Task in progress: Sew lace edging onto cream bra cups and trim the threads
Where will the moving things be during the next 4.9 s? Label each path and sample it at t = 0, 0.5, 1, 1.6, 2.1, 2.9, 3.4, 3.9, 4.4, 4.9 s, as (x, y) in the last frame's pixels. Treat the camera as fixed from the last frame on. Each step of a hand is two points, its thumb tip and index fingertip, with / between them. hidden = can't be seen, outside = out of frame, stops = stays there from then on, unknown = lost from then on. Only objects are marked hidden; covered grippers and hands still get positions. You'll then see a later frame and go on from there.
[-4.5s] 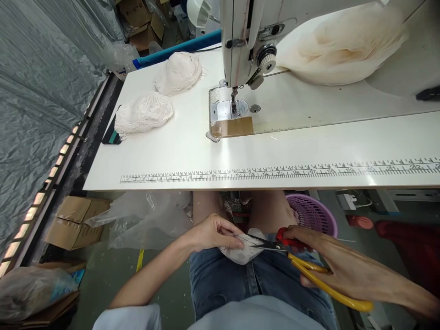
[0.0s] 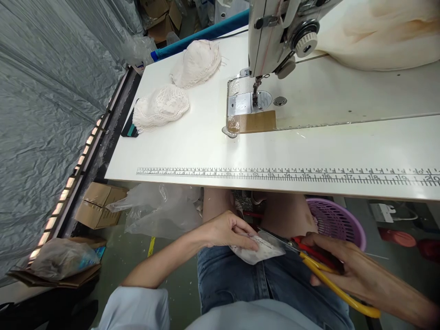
scissors with red and yellow handles: (306, 254) (346, 210) (413, 136) stops
cream lace bra cup with mesh lining: (258, 248) (258, 249) (259, 249) (259, 251) (263, 251) (268, 254) (266, 254) (269, 252) (265, 253) (259, 250)
left hand: (262, 251)/(263, 242) (256, 256)/(258, 245) (259, 256)/(260, 249) (255, 257)/(259, 251) (250, 250)/(257, 249) (248, 254)/(254, 253) (249, 251)/(255, 251) (254, 253)/(259, 250) (250, 251)/(256, 249) (244, 245)/(249, 244)

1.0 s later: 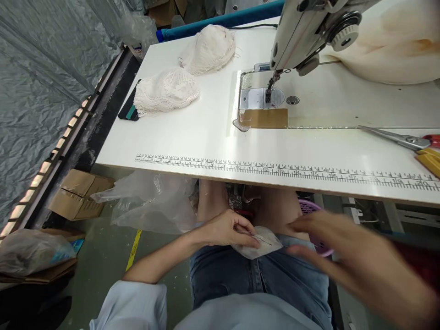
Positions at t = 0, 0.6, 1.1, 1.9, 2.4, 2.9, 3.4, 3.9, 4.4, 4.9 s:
cream lace bra cup with mesh lining: (258, 243) (258, 245) (263, 246) (266, 248) (265, 248) (267, 246) (264, 247) (259, 244) (207, 154) (196, 43)
left hand: (264, 250)/(262, 243) (259, 251)/(261, 245) (254, 243)/(259, 243) (252, 247)/(255, 247) (252, 245)/(256, 245) (257, 247)/(260, 244) (255, 245)/(258, 243) (251, 238)/(252, 238) (153, 166)/(190, 151) (172, 42)/(165, 26)
right hand: (281, 250)/(278, 239) (264, 241)/(269, 248) (268, 244)/(265, 246) (279, 243)/(277, 247) (281, 243)/(278, 247) (281, 243)/(279, 247) (277, 241)/(276, 245) (275, 236)/(276, 241) (216, 108)/(222, 115) outside

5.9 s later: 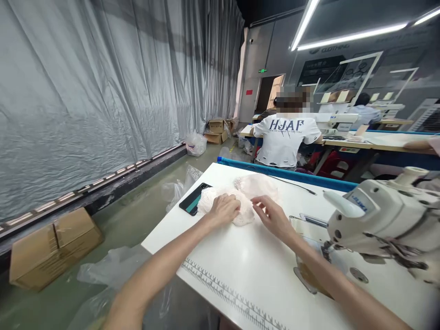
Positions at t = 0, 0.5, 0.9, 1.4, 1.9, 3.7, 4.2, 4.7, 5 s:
cream lace piece: hidden hidden (230, 198) (231, 205) (228, 204) (303, 289) (295, 279) (300, 280) (300, 280)
left hand: (236, 211)/(238, 214) (237, 212)/(241, 209) (238, 214)/(241, 220) (216, 184)/(216, 186) (213, 183)/(213, 183) (328, 326)/(339, 311) outside outside/(369, 325) outside
right hand: (254, 204)/(251, 204) (246, 222)/(247, 217) (251, 218)/(249, 219) (245, 221)/(245, 222) (243, 220)/(244, 222) unknown

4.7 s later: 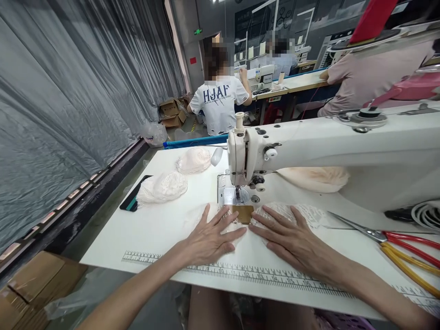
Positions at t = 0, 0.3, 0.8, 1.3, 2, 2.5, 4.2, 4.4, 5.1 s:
sheer mesh piece: hidden hidden hidden hidden (317, 186) (413, 202) outside (209, 241) (214, 230)
left hand: (236, 248)/(249, 230) (237, 254)/(253, 239) (248, 246)/(263, 237) (304, 237)/(313, 235) (310, 196)/(312, 183) (315, 197)/(313, 186) (225, 291)/(227, 290) unknown
right hand: (269, 242)/(249, 227) (270, 245)/(252, 231) (293, 182)/(284, 178) (299, 168)/(299, 160) (307, 172)/(308, 170) outside (259, 312)/(276, 323) (235, 235)/(244, 246) (292, 184)/(289, 189)

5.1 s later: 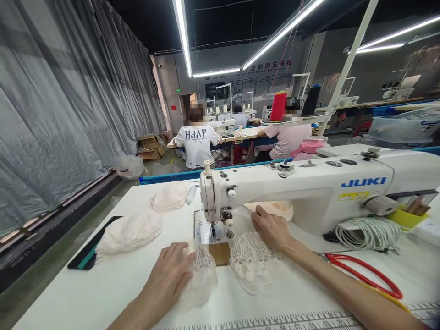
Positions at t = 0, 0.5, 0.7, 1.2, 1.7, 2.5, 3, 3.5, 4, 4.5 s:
sheer mesh piece: (253, 213) (342, 281) outside outside outside outside outside (263, 266) (257, 260) (260, 262)
left hand: (182, 266)/(199, 256) (277, 294)/(281, 255) outside/(321, 277) outside outside outside (265, 321)/(261, 307) (251, 262)/(243, 240) (245, 247)/(241, 238) (245, 252)/(242, 238)
right hand: (255, 216)/(254, 221) (355, 239)/(331, 239) (308, 294)/(296, 291) outside outside outside (282, 301)/(295, 316) (269, 236)/(268, 238) outside/(312, 304) (286, 281)/(288, 293)

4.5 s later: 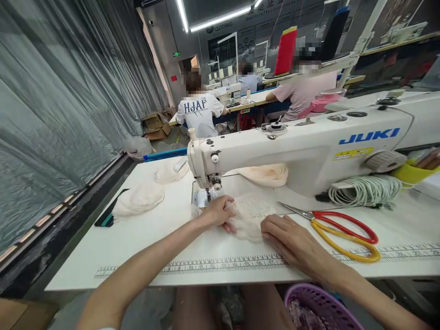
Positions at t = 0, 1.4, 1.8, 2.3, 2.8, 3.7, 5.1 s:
cream lace piece: hidden hidden (188, 226) (201, 225) (198, 225) (201, 228) (212, 215)
cream lace piece: (251, 215) (253, 213) (257, 198) (268, 200) stops
sheer mesh piece: hidden hidden (186, 231) (199, 231) (197, 231) (199, 234) (211, 222)
sheer mesh piece: (250, 219) (251, 216) (260, 200) (271, 203) stops
left hand: (237, 212)/(236, 202) (239, 219)/(240, 203) (180, 236)/(186, 232) (197, 211)/(199, 200) (198, 204)/(199, 210) (200, 208)/(203, 208) (211, 204)/(207, 202)
right hand: (267, 231)/(269, 240) (253, 228)/(245, 214) (252, 206)/(255, 200) (211, 207)/(214, 209) (213, 208)/(214, 213) (216, 212)/(210, 211) (222, 204)/(214, 203)

